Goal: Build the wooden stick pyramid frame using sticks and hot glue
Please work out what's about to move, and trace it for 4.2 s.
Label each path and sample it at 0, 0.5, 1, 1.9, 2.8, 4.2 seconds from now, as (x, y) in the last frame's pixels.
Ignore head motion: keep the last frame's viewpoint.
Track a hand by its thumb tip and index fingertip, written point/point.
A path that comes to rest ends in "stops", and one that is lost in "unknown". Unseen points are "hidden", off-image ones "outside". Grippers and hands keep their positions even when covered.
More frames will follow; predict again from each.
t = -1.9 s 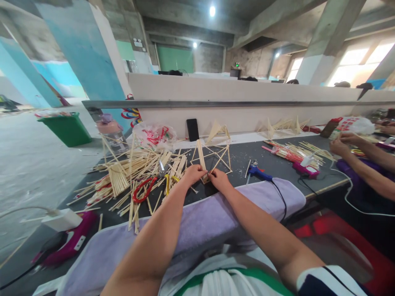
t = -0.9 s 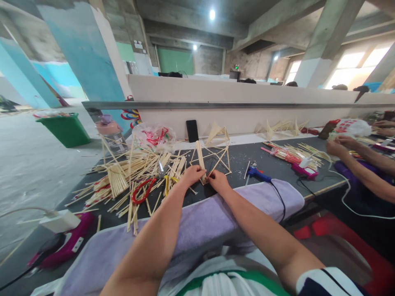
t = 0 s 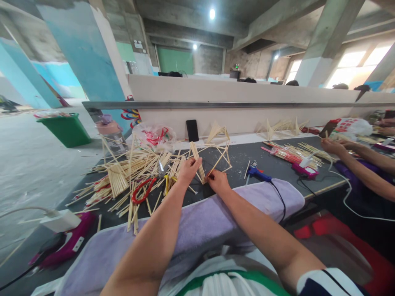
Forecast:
left hand: (201, 160)/(200, 168) (200, 159)/(199, 167) (207, 169)/(205, 171) (207, 170)/(204, 172) (192, 152)/(193, 156) (174, 165)/(175, 166)

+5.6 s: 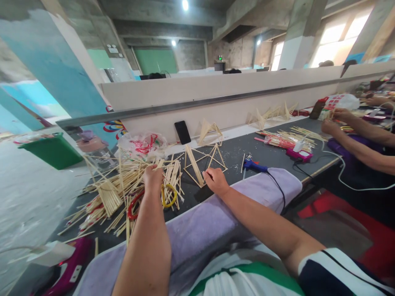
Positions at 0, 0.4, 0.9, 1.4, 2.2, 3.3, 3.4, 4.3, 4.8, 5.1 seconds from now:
single wooden stick: hidden hidden (164, 162) (177, 170) (182, 171) (184, 172) (184, 173) (193, 179) (193, 179) (160, 169)
left hand: (163, 169)/(159, 163) (170, 166)/(165, 160) (170, 159)/(162, 154) (178, 164)/(177, 163) (182, 166)/(181, 165) (183, 166)/(183, 165) (183, 166)/(183, 165) (194, 169)/(196, 167) (194, 169)/(196, 165) (164, 165)/(164, 164)
right hand: (204, 173)/(207, 180) (197, 184)/(199, 189) (197, 186)/(197, 187) (198, 182)/(199, 184) (199, 183)/(201, 187) (198, 189)/(202, 196) (199, 190)/(202, 197) (204, 200)/(208, 204) (201, 198)/(210, 199) (199, 202)/(200, 203)

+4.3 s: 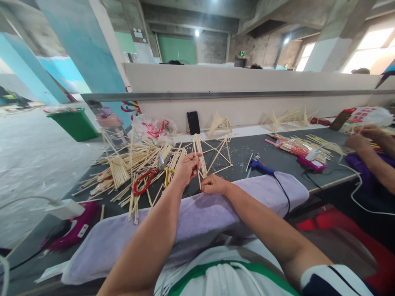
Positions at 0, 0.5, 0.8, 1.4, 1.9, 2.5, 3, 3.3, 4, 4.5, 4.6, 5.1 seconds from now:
single wooden stick: (197, 167) (198, 167) (168, 151) (194, 160) (171, 148) (188, 156) (210, 157) (220, 172) (211, 174) (198, 151) (198, 150) (201, 149)
left hand: (200, 158)/(202, 156) (200, 158)/(203, 155) (172, 148)/(173, 148) (193, 153)/(195, 153) (174, 147)/(173, 142) (168, 146)/(173, 148) (195, 160)/(194, 167) (208, 189)/(209, 193) (212, 178)/(213, 182) (203, 161)/(201, 162) (204, 159)/(201, 161) (207, 157)/(204, 157)
right hand: (205, 189)/(209, 194) (202, 186)/(211, 189) (200, 190)/(201, 191) (200, 178)/(197, 179) (203, 171)/(203, 176) (209, 165)/(210, 169) (235, 150)/(232, 158) (239, 150)/(232, 157) (230, 152)/(227, 155) (221, 156)/(220, 158) (217, 160)/(217, 158) (208, 169)/(207, 167)

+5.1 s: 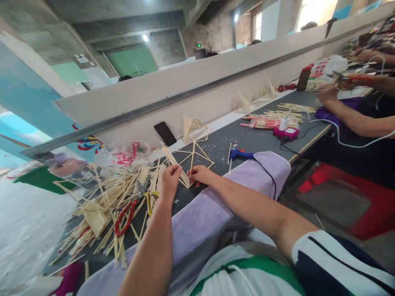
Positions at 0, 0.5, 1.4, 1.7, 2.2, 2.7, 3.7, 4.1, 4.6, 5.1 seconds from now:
wooden stick pyramid frame: (187, 163) (187, 163) (183, 163) (183, 164) (183, 165) (183, 165) (182, 165) stops
left hand: (182, 168)/(181, 169) (180, 169)/(175, 165) (165, 146)/(167, 147) (169, 146)/(168, 147) (169, 148)/(169, 148) (169, 148)/(169, 148) (168, 147)/(168, 149) (167, 149)/(167, 151) (168, 149)/(166, 151) (162, 152)/(161, 153)

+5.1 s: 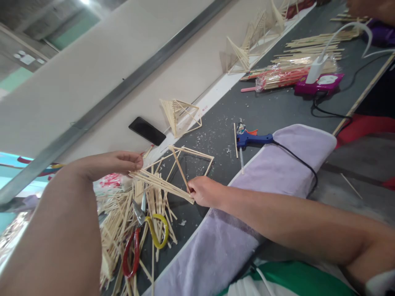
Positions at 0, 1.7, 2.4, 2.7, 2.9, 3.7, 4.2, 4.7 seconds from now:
wooden stick pyramid frame: (173, 173) (176, 174) (174, 175) (172, 175) (172, 176) (175, 176) (181, 170) (181, 170)
single wooden stick: (165, 183) hidden (166, 182) (163, 184) (163, 185) (157, 183) (203, 218) (201, 218)
right hand: (191, 196)/(191, 197) (192, 195)/(191, 195) (194, 196)/(192, 197) (194, 198)/(193, 200) (194, 199)/(193, 200) (186, 179)/(194, 188) (175, 207)/(182, 208) (173, 210)/(178, 208)

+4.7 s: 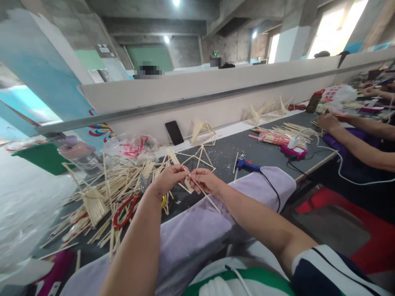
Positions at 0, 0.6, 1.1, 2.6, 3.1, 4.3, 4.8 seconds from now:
single wooden stick: (203, 191) (202, 190) (195, 206) (102, 213) (119, 210) (163, 199) (162, 198)
scissors with red and yellow handles: (139, 202) (139, 202) (139, 202) hidden (145, 156) hidden (205, 197)
left hand: (189, 173)/(189, 175) (189, 175)/(189, 175) (192, 182)/(193, 178) (80, 193)/(82, 189) (117, 205)/(125, 202) (172, 183)/(171, 187) (172, 184)/(173, 185)
right hand: (192, 176)/(191, 179) (195, 173)/(195, 176) (195, 174)/(189, 172) (132, 202)/(132, 195) (150, 160)/(140, 154) unknown

